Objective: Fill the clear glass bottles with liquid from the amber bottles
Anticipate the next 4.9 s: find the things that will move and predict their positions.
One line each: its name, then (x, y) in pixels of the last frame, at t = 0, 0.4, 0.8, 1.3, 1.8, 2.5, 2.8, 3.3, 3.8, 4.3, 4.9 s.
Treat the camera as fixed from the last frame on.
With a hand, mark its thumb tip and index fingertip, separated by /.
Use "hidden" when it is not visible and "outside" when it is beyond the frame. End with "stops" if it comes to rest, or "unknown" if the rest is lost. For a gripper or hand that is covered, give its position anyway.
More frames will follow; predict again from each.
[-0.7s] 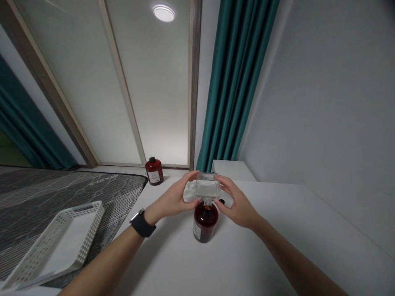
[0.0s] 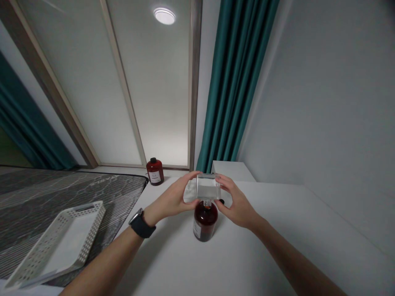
right hand: (217, 200)/(214, 180) (217, 200)/(215, 180) (217, 199)/(215, 180) (219, 199)/(216, 182) (219, 198)/(216, 182) (219, 198)/(216, 184) (220, 198)/(215, 185) (220, 198)/(217, 186) (220, 197)/(217, 186) (220, 199)/(217, 188) (218, 200)/(215, 181)

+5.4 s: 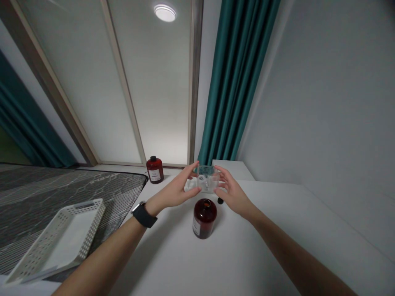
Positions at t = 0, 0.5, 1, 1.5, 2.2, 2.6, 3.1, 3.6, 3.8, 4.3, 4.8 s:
clear square glass bottle: (207, 179) (197, 177) (179, 193) (178, 200) (178, 207) (180, 210) (201, 225) (204, 230) (205, 232) (207, 236) (206, 237)
amber bottle with white label: (205, 219) (205, 219) (204, 219) (208, 215) (207, 203) (205, 197) stops
black bottle cap: (220, 201) (220, 201) (220, 201) (220, 201) (220, 201) (220, 201) (220, 201) (224, 202) (225, 198) (232, 197) (230, 198)
left hand: (200, 190)/(201, 163) (194, 189)/(191, 165) (175, 201)/(171, 182) (174, 206)/(171, 188) (173, 212)/(173, 193) (175, 217)/(177, 197) (192, 235)/(195, 210) (195, 241)/(200, 214) (196, 245)/(200, 216) (196, 253)/(201, 220) (191, 223)/(197, 209)
right hand: (214, 189)/(213, 168) (224, 181)/(218, 173) (196, 224)/(209, 194) (207, 219)/(205, 197) (204, 203)/(207, 186) (206, 195)/(209, 175) (223, 204)/(217, 194) (222, 205)/(216, 198) (222, 199)/(219, 196) (235, 190)/(231, 194) (231, 192)/(232, 200)

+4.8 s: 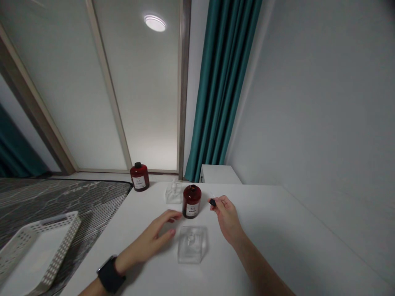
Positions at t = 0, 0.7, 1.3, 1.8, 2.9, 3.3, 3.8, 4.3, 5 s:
black bottle cap: (212, 202) (206, 196) (192, 193) (192, 195) (194, 195) stops
left hand: (175, 231)/(182, 216) (195, 207)/(193, 188) (191, 207)/(194, 191) (194, 209)/(192, 197) (195, 208)/(193, 195) (195, 208)/(193, 195) stops
right hand: (216, 197)/(216, 204) (206, 195)/(207, 195) (195, 194)/(193, 194) (198, 195)/(194, 195) (198, 194)/(190, 190) (197, 195)/(189, 191) (197, 195)/(190, 194) (194, 199)/(193, 195) (196, 197)/(191, 195)

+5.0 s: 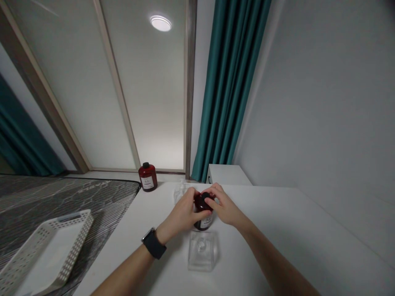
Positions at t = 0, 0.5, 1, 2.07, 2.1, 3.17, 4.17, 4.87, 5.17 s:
clear square glass bottle: (202, 251) (202, 251) (202, 251) (202, 251) (202, 251) (202, 251) (202, 251) (203, 241) (202, 227)
amber bottle with white label: (204, 211) (203, 212) (189, 216) (153, 202) (154, 199) hidden (163, 178) stops
black bottle cap: (206, 197) (205, 197) (191, 200) hidden hidden hidden (162, 166) stops
left hand: (208, 211)/(201, 200) (208, 212)/(205, 198) (193, 217)/(191, 201) (140, 205)/(146, 207) (143, 206)/(149, 208) (164, 214)/(164, 200) (164, 214)/(169, 214) (192, 256)/(200, 227) (193, 236)/(195, 212)
right hand: (206, 199)/(201, 197) (206, 200)/(202, 196) (191, 204)/(186, 200) (156, 201)/(152, 192) (156, 199)/(153, 189) unknown

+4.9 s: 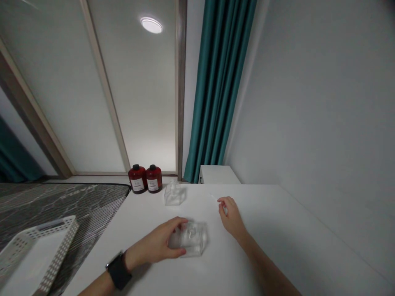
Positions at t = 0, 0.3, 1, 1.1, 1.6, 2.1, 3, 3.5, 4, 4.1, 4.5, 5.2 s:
clear square glass bottle: (192, 238) (192, 225) (186, 219) (186, 219) (196, 232) stops
white pump top with tube: (218, 201) (219, 202) (207, 215) (207, 215) (196, 222) (196, 224) stops
left hand: (181, 252)/(189, 225) (182, 235)/(185, 211) (176, 234)/(178, 208) (177, 235)/(180, 209) (188, 247)/(190, 219) (186, 248)/(189, 218) (187, 247)/(191, 217) (190, 245)/(191, 221) stops
right hand: (220, 206)/(216, 204) (220, 204)/(221, 201) (211, 216)/(207, 214) (210, 217)/(206, 214) (199, 227)/(197, 212) (196, 230)/(192, 217) (198, 232)/(192, 219) (197, 230)/(192, 222) (198, 232)/(192, 224) (197, 233)/(193, 221) (199, 237)/(196, 210) (201, 238)/(198, 210)

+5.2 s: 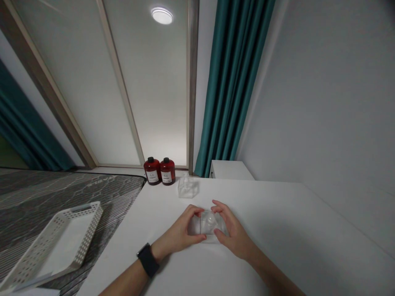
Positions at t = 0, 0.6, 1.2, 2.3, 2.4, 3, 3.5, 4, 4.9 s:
clear square glass bottle: (210, 227) (210, 227) (210, 227) (208, 227) (208, 226) (209, 229) (205, 230) (173, 217) (148, 192)
white pump top with tube: (210, 219) (210, 218) (210, 218) (209, 218) (209, 217) (209, 220) (205, 220) (173, 208) (146, 184)
clear square glass bottle: (188, 187) (188, 187) (188, 187) (188, 187) (188, 187) (188, 187) (188, 187) (188, 187) (163, 190)
left hand: (205, 237)/(206, 213) (204, 237)/(205, 214) (204, 237)/(204, 212) (200, 236)/(198, 219) (202, 239)/(201, 211) (209, 240)/(206, 216) (201, 243)/(204, 210) (168, 226)/(174, 201) (143, 197)/(143, 184)
right hand: (216, 232)/(213, 203) (219, 230)/(215, 199) (211, 223)/(211, 201) (218, 214)/(215, 203) (219, 214)/(214, 205) (207, 225)/(202, 214) (211, 235)/(208, 206) (202, 210)/(198, 194) (161, 197)/(166, 179)

